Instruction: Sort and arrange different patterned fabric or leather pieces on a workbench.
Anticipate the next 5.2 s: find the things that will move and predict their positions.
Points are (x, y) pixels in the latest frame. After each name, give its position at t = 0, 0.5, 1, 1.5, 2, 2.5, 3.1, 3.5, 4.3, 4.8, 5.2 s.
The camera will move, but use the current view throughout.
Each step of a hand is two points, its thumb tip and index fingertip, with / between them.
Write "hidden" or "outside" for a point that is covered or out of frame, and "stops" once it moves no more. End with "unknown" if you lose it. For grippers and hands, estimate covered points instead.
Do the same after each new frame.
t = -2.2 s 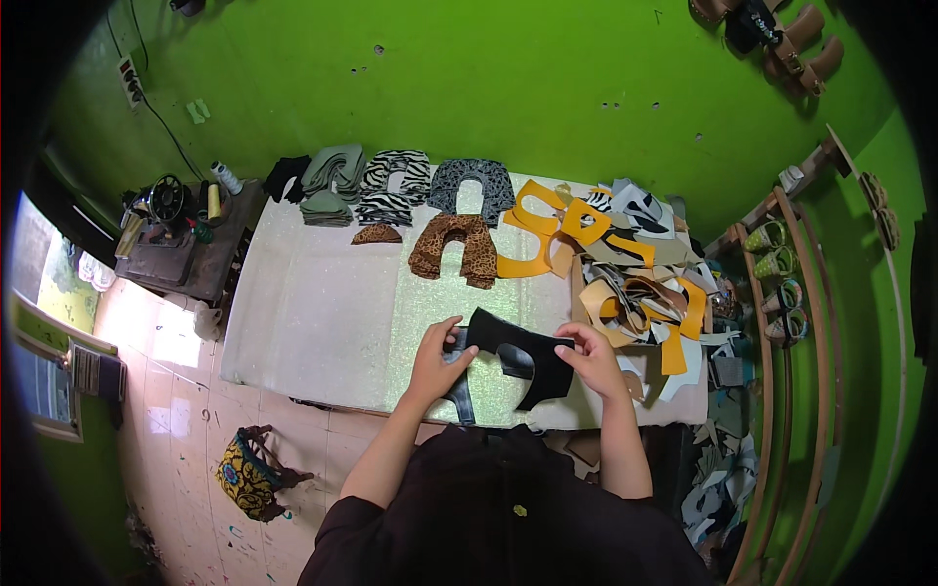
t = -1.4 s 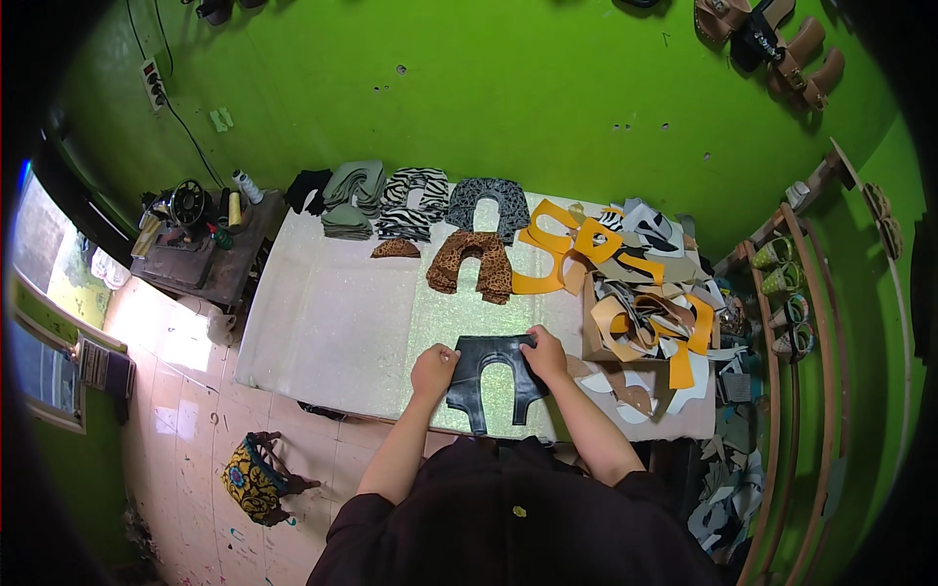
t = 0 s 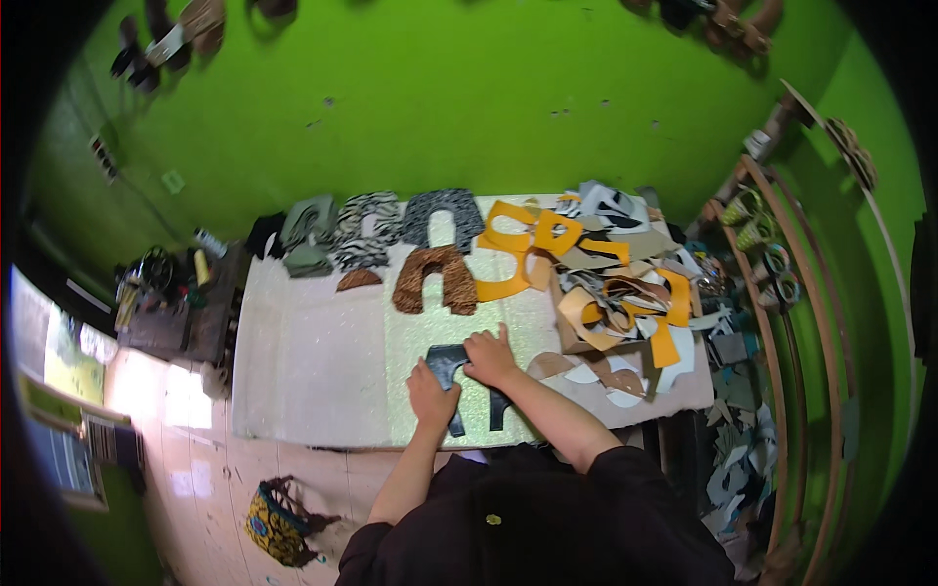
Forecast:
black U-shaped leather piece: (456, 359) (492, 350) stops
bunch of black U-shaped leather pieces: hidden hidden hidden hidden hidden hidden (647, 284) (644, 277) (645, 270) (658, 219) (635, 217)
bunch of yellow and tan leather pieces: (601, 314) (601, 314) (601, 314) (594, 309) (602, 289) (588, 295) (583, 306) stops
left hand: (455, 386)/(421, 359) (456, 383)/(414, 354) (505, 350)/(481, 322) (596, 348)/(596, 335) (618, 334)/(622, 317) (628, 319)/(627, 311) (617, 291)/(609, 292) (618, 287)/(619, 282) (627, 271)/(617, 262) (651, 210)/(646, 202) (634, 210)/(625, 189)
right hand: (467, 368)/(470, 348) (492, 362)/(498, 327) (685, 297)/(707, 278) (637, 317)/(639, 300) (649, 296)/(653, 286) (653, 337)/(664, 294) (710, 290)/(717, 280) (681, 303)/(691, 263) (687, 303)/(694, 267) (693, 314)/(693, 308) (694, 341)/(695, 315)

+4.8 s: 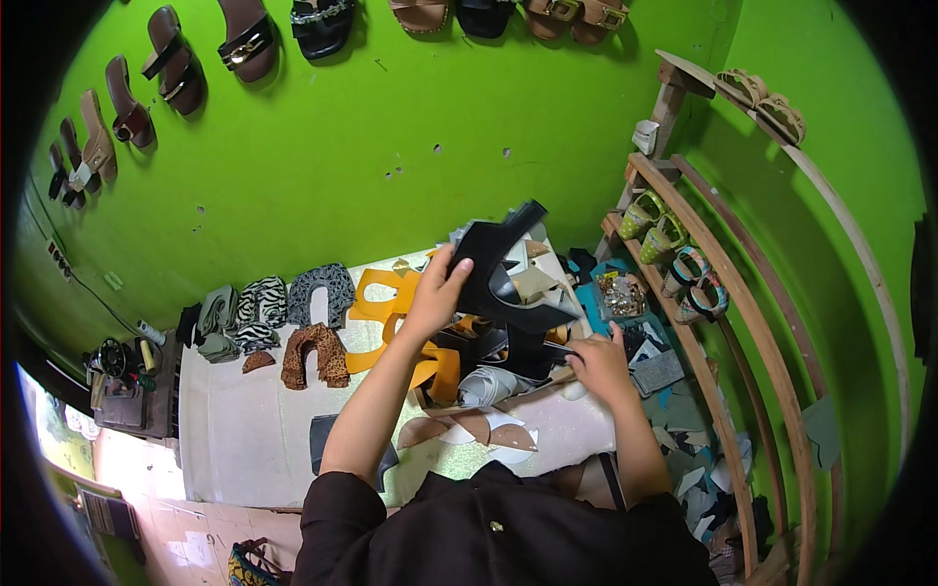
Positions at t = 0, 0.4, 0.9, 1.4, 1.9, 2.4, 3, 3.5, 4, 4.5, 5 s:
bunch of black U-shaped leather pieces: (484, 268) (415, 287) (385, 388) (304, 419) (265, 435) (306, 441) (328, 425) (332, 421) (342, 423) (334, 417) (323, 410)
left hand: (469, 260)/(470, 252) (415, 276)/(411, 253) (398, 376)/(365, 298) (311, 435)/(289, 409) (289, 440)/(279, 421) (329, 446)/(323, 430) (337, 424)/(334, 410) (338, 423)/(329, 415) (355, 440)/(346, 417) (347, 430)/(339, 411) (341, 424)/(330, 399)
right hand: (570, 356)/(571, 349) (571, 388)/(571, 358) (433, 375)/(435, 361) (367, 427)/(369, 408) (314, 445)/(302, 409) (341, 448)/(334, 422) (359, 431)/(360, 408) (365, 430)/(367, 407) (372, 436)/(372, 417) (365, 429)/(364, 410) (351, 420)/(346, 396)

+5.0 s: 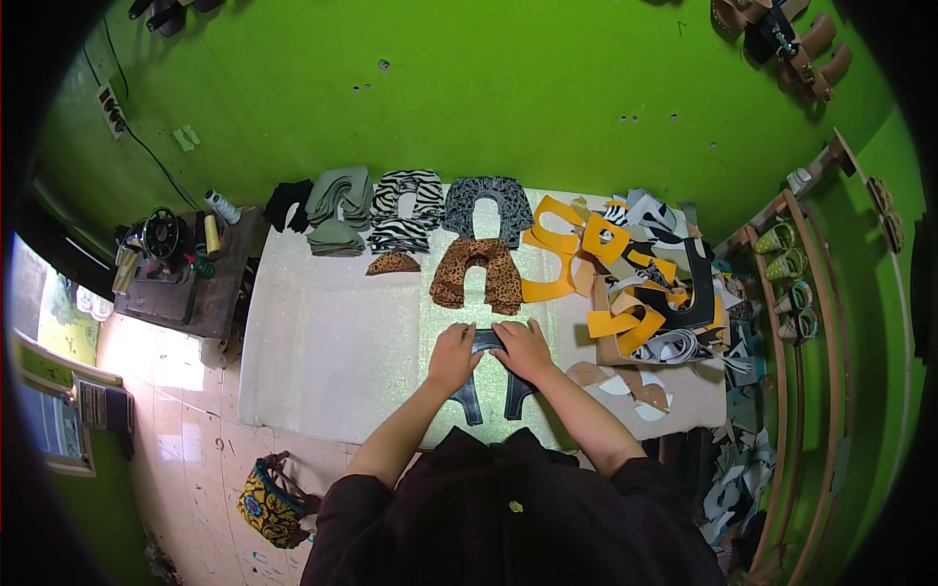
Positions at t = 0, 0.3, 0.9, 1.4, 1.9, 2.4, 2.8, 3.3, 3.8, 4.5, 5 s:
bunch of black U-shaped leather pieces: (487, 340) (505, 348) (505, 348) (505, 348) (505, 348) (505, 348) hidden hidden hidden hidden hidden
black U-shaped leather piece: hidden hidden hidden (778, 345) (828, 360) (766, 376) (538, 357) (510, 343) (495, 340) (535, 350) (535, 350)
black U-shaped leather piece: (701, 297) (701, 297) (701, 297) (701, 297) (701, 297) (701, 297) (701, 297) (701, 297) (701, 297) (701, 297) (658, 303)
left hand: (480, 355)/(476, 325) (480, 351)/(478, 324) (512, 323)/(513, 298) (621, 349)/(627, 338) (653, 367)/(626, 309) (528, 362)/(443, 312) (471, 366)/(437, 330) (479, 358)/(463, 313) (484, 357)/(479, 329) (483, 352)/(480, 326) (390, 311)/(405, 296)
right hand: (494, 353)/(495, 326) (498, 357)/(502, 329) (608, 360)/(612, 344) (747, 354)/(746, 351) (749, 356)/(743, 346) (595, 338)/(599, 310) (519, 356)/(527, 334) (503, 363)/(510, 321) (496, 354)/(495, 328) (507, 346)/(500, 322) (675, 320)/(669, 305)

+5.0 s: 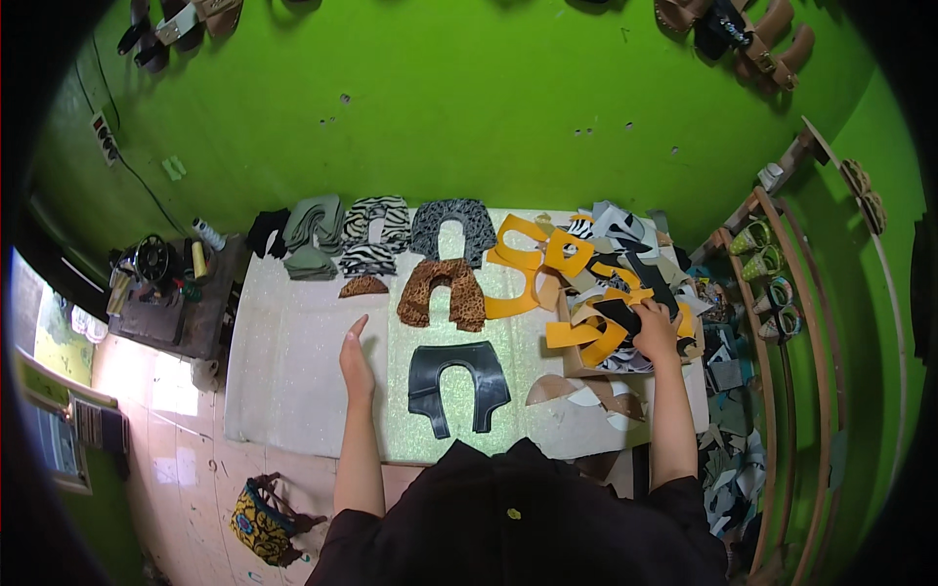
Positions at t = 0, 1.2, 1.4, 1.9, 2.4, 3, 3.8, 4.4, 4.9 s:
black U-shaped leather piece: (623, 312) (561, 301) (493, 328) (469, 355) (453, 355) (453, 357) (473, 361) stops
left hand: (355, 332)/(370, 318) (508, 373)/(499, 327) (473, 362)/(473, 351) (471, 377)/(465, 344) (430, 365)/(422, 359) (429, 361)/(418, 353) (451, 374)/(445, 347) (453, 349)/(457, 338) (463, 346)/(470, 346)
right hand: (643, 328)/(635, 313) (536, 323)/(538, 335) (495, 349)/(488, 324) (493, 375)/(481, 325) (480, 354)/(483, 342) (483, 359)/(488, 348) (465, 377)/(470, 345) (687, 348)/(715, 325) (728, 282)/(727, 287)

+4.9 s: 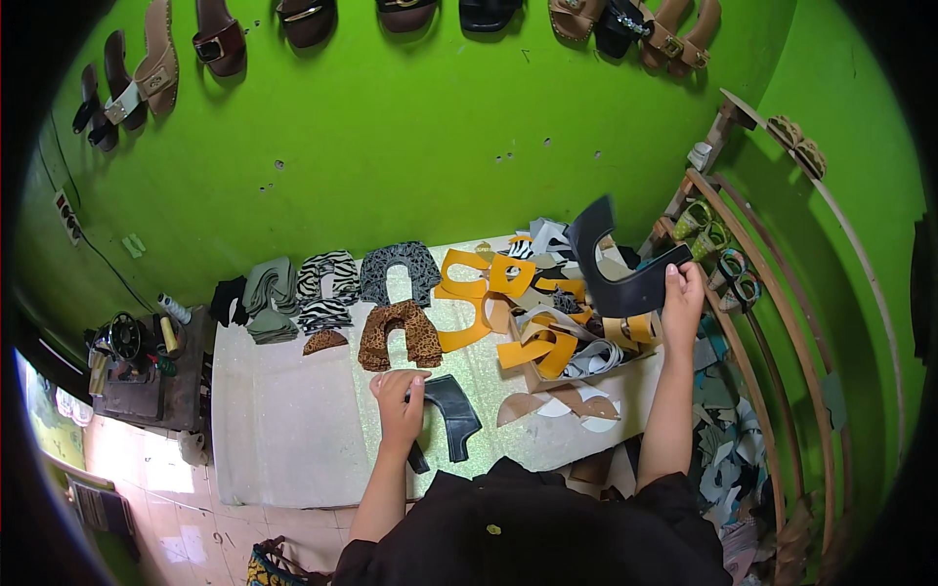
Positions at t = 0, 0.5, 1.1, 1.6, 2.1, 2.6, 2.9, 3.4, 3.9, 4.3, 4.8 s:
black U-shaped leather piece: (613, 286) (356, 370) (374, 387) (383, 386) (407, 388) (416, 388) (450, 389) stops
bunch of grey and white leather pieces: (594, 359) (594, 359) (594, 359) (594, 359) (594, 359) (594, 359) (594, 359) (591, 355) (601, 364) (617, 339) (615, 327)
left hand: (420, 378)/(428, 377) (377, 369)/(379, 363) (391, 418)/(385, 394) (410, 414)/(368, 368) (416, 416)/(377, 389) (424, 409)/(416, 382) (419, 404)/(411, 381) (423, 387)/(416, 365) (492, 387)/(497, 376) (523, 360)/(526, 346) (542, 334)/(544, 326)
right hand: (667, 268)/(668, 272) (443, 448)/(433, 423) (431, 398)/(434, 354) (425, 404)/(432, 374) (439, 405)/(443, 379) (435, 408)/(430, 381) (425, 405)/(424, 373) (586, 355)/(599, 332) (617, 360)/(619, 351) (629, 327)/(640, 313) (622, 330)/(626, 315)

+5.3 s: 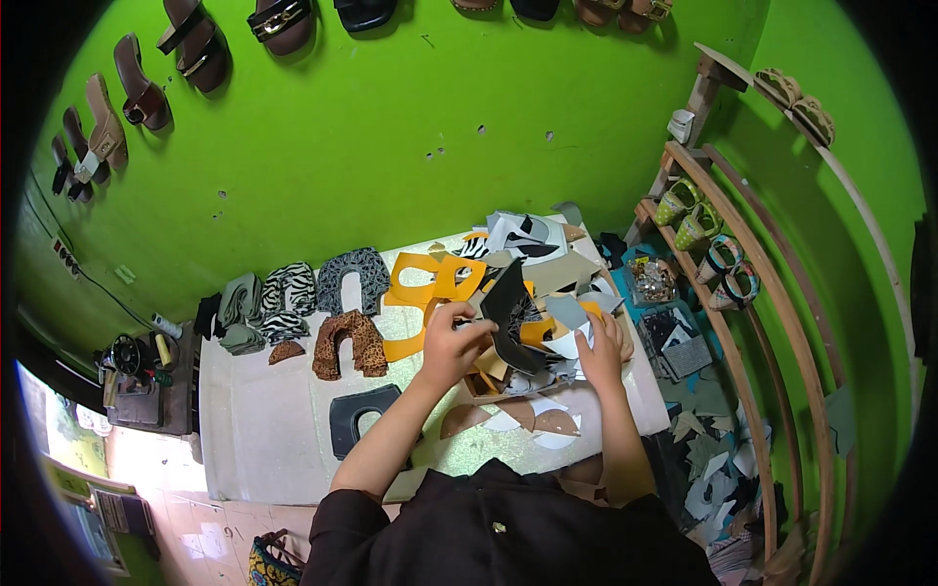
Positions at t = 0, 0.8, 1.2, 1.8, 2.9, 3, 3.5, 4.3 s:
black U-shaped leather piece: (507, 311) (383, 371) (344, 416) (383, 402) (369, 403) stops
bunch of grey and white leather pieces: (569, 334) (573, 347) (573, 347) (573, 347) (580, 332) (586, 319) (591, 315) (574, 335)
bunch of yellow and tan leather pieces: (483, 362) (483, 362) (483, 362) (483, 362) (475, 359) (462, 357) (462, 362) (454, 358)
left hand: (484, 334)/(490, 325) (362, 385)/(365, 332) (333, 433)/(317, 399) (377, 419)/(365, 393) (490, 398)/(506, 379) (512, 388)/(528, 370) (520, 389)/(529, 379) (526, 351)/(517, 326)
right hand: (578, 335)/(590, 315) (394, 389)/(388, 353) (368, 417)/(364, 414) (404, 410)/(410, 395) (544, 356)/(546, 333) (549, 339)/(554, 319) (561, 330)/(565, 317) (545, 373)/(546, 363)

